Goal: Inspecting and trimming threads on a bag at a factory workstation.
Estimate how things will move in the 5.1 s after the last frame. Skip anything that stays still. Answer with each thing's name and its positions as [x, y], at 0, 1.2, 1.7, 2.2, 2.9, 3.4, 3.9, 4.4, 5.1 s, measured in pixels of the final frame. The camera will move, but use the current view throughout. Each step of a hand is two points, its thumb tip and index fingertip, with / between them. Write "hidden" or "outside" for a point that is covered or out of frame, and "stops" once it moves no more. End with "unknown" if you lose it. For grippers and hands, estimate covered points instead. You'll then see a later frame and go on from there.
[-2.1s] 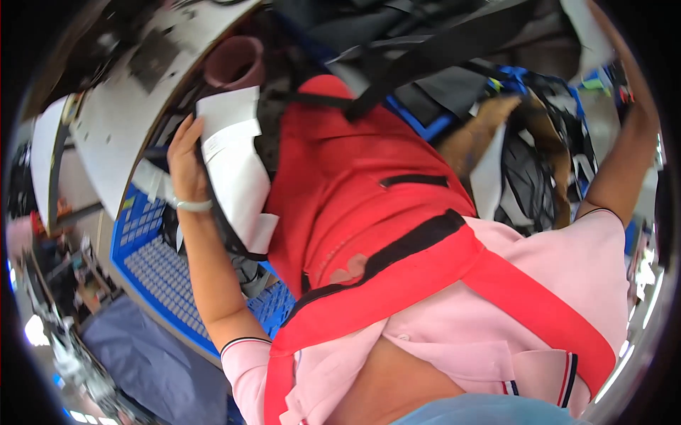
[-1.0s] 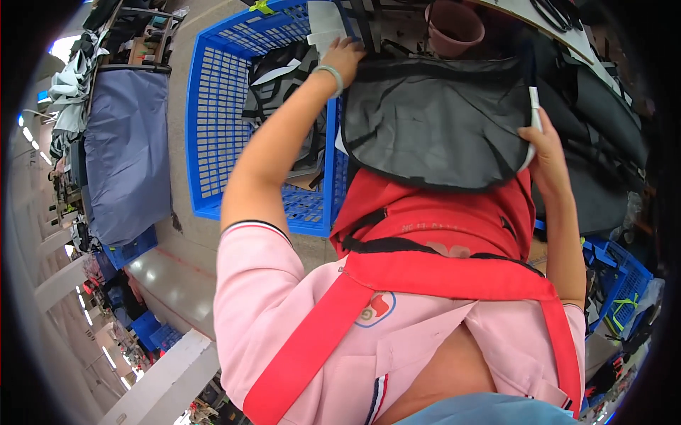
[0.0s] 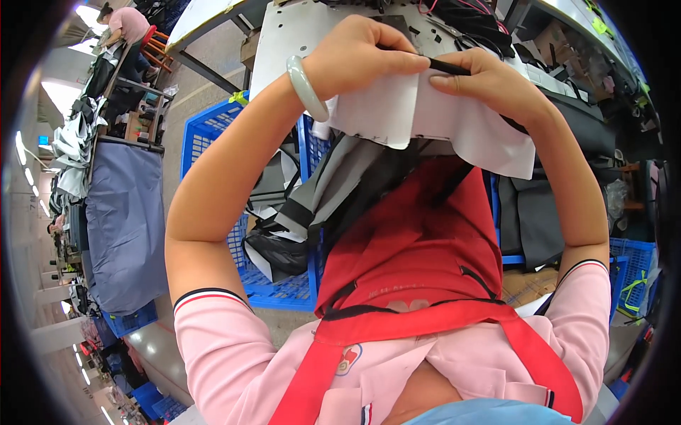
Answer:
gray and black bag panel with white lining: [473, 133] [447, 85] [464, 91] hidden hidden hidden hidden hidden hidden
gray and black bag panel with white lining: [351, 154] [343, 99] [342, 99] [399, 168] [357, 195] [375, 191] [463, 201] [477, 185] [464, 118]
gray and black bag panel with white lining: hidden hidden hidden hidden [252, 204] [259, 198] [329, 236] [319, 198] [334, 121]
left hand: [423, 67]/[416, 69] [383, 11]/[382, 12] [348, 8]/[351, 10] [441, 199]/[446, 197] [420, 235]/[427, 232] [303, 207]/[300, 202] [442, 249]/[444, 240] [395, 144]/[390, 124] [389, 19]/[383, 16]
right hand: [433, 86]/[425, 85] [404, 18]/[399, 25] [455, 13]/[454, 20] unknown

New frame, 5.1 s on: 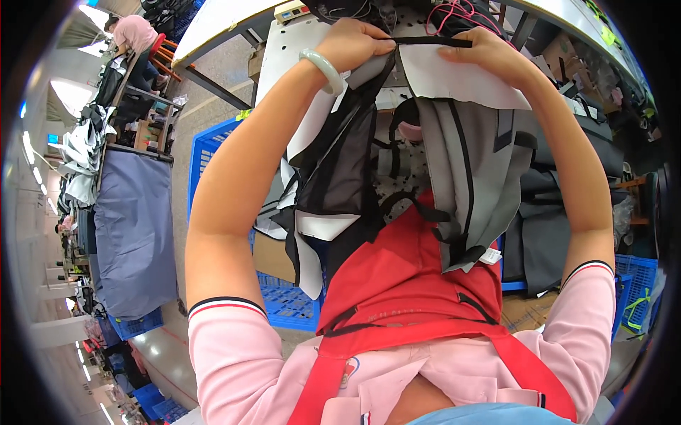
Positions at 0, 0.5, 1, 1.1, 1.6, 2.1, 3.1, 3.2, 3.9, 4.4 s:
gray and black bag panel with white lining: [468, 154] [469, 135] [469, 124] [489, 133] [595, 361] hidden hidden hidden hidden hidden
gray and black bag panel with white lining: [335, 159] [338, 148] [331, 148] [330, 146] [379, 200] [352, 236] [456, 211] [436, 206] [466, 154] [453, 112]
gray and black bag panel with white lining: hidden hidden hidden hidden hidden [264, 235] [333, 318] [333, 313] [324, 197] [331, 145]
left hand: [393, 47]/[387, 42] [388, 41]/[382, 36] [361, 34]/[356, 29] [346, 44]/[349, 40] [377, 142]/[385, 135] [488, 263]/[499, 257] [454, 328]/[467, 322] [458, 322]/[468, 316] [392, 93]/[401, 85] [376, 49]/[384, 47]
right hand: [442, 53]/[451, 52] [433, 49]/[440, 54] [451, 32]/[457, 33] [501, 51]/[503, 52] [611, 352]/[620, 342] [434, 229]/[438, 198] [492, 209]/[505, 176] [465, 217]/[476, 184] [437, 98]/[431, 101] [415, 52]/[424, 40]

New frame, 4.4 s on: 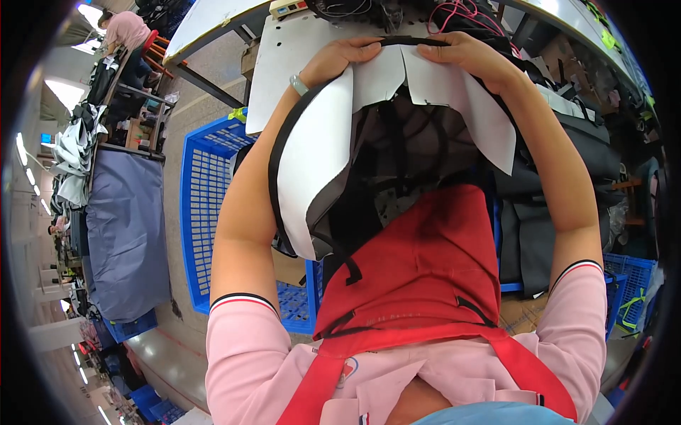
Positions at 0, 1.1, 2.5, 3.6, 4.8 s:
gray and black bag panel with white lining: [458, 117] [614, 264] hidden hidden hidden
gray and black bag panel with white lining: [330, 149] [371, 228] [481, 230] [506, 303] [471, 165]
gray and black bag panel with white lining: hidden hidden [302, 190] [369, 251] [364, 136]
left hand: [379, 47]/[386, 45] [392, 157]/[396, 147] [358, 207]/[369, 191] [435, 226]/[432, 213] [389, 39]/[392, 38]

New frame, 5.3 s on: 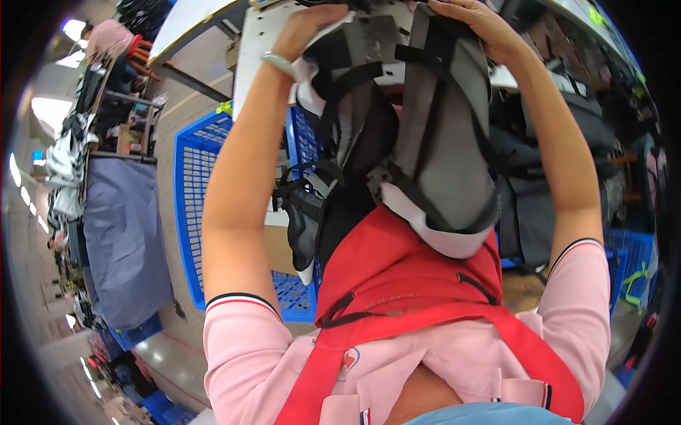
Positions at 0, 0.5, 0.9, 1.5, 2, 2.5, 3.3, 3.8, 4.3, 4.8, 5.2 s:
gray and black bag panel with white lining: [442, 138] [634, 322] hidden hidden hidden hidden hidden hidden hidden hidden hidden
gray and black bag panel with white lining: [346, 106] [338, 175] [414, 177] [441, 184] [531, 159] [483, 171] [455, 88] [478, 82] [462, 163] [459, 168] [447, 167]
gray and black bag panel with white lining: [303, 212] [303, 212] [303, 212] [305, 191] [335, 264] [338, 207] [333, 84] [308, 101] [349, 238] [341, 225] [337, 160]
left hand: [337, 13]/[339, 10] [454, 187]/[451, 181] [482, 272]/[490, 267] [310, 205]/[310, 194] [449, 281]/[460, 268] [395, 137]/[401, 128] [361, 17]/[364, 16] [294, 34]/[302, 30] [390, 198]/[390, 196] [369, 111]/[369, 104] [344, 16]/[348, 13]
right hand: [432, 2]/[424, 10] [653, 277]/[654, 272] [539, 245]/[536, 231] [518, 182]/[505, 180] [475, 210]/[465, 194] [438, 141]/[432, 136] [398, 16]/[400, 13] [451, 29]/[448, 26] [411, 248]/[387, 247] [408, 241]/[401, 232] [392, 153]/[407, 138]

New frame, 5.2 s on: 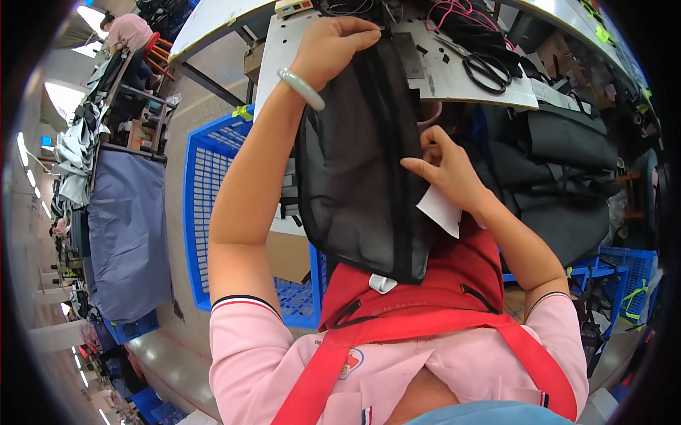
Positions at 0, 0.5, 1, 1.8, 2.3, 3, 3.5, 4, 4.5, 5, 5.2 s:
gray and black bag panel with white lining: [458, 186] [457, 184] [457, 182] [455, 186] [339, 122] [270, 244] stops
gray and black bag panel with white lining: [362, 165] [370, 146] [365, 143] [354, 178] [184, 274] [307, 245] hidden hidden hidden hidden hidden
gray and black bag panel with white lining: [282, 208] [282, 208] [282, 208] [282, 208] [282, 208] [282, 208] [277, 183] [254, 176] [287, 182] [573, 154] [563, 184]
gray and black bag panel with white lining: [256, 177] [256, 177] [256, 177] [256, 177] [256, 177] [256, 177] [256, 177] [256, 177] [256, 177] [339, 211] [348, 265]
left hand: [376, 34]/[379, 31] [381, 26]/[380, 22] [385, 27]/[383, 22] [356, 104]/[344, 92] [127, 243]/[128, 249] [298, 266]/[297, 265] [341, 208]/[342, 209] [312, 178]/[313, 183] [259, 228]/[270, 221] [367, 244]/[382, 233] [430, 296]/[448, 290]
right hand: [409, 166]/[424, 153] [413, 145]/[404, 136] [411, 143]/[405, 136] [406, 177]/[408, 174] [225, 175]/[227, 170] [347, 211]/[346, 209] [347, 199]/[345, 198] [344, 198]/[340, 191] [307, 208]/[298, 208] unknown

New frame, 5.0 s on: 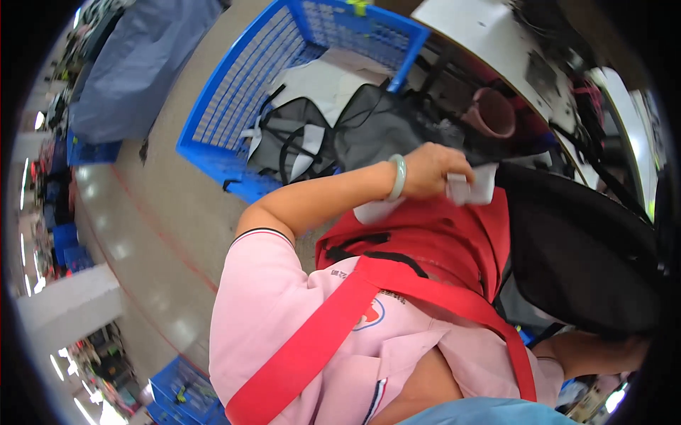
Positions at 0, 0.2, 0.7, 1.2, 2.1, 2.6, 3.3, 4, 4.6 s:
gray and black bag panel with white lining: [580, 250] [573, 263] [561, 208] [551, 176] [509, 227] [524, 230] [573, 256] [551, 204] [546, 170]
gray and black bag panel with white lining: [388, 143] [388, 195] [395, 194] [395, 194] [389, 182] [376, 185] [476, 243] [489, 114] [489, 102]
left hand: [441, 184]/[464, 183] [471, 262]/[486, 266] [516, 184]/[520, 166] [522, 141]/[519, 146] [458, 192]/[458, 175] [450, 209]/[447, 200] [551, 241]/[560, 239] [562, 88]/[558, 84] [557, 72]/[554, 69]

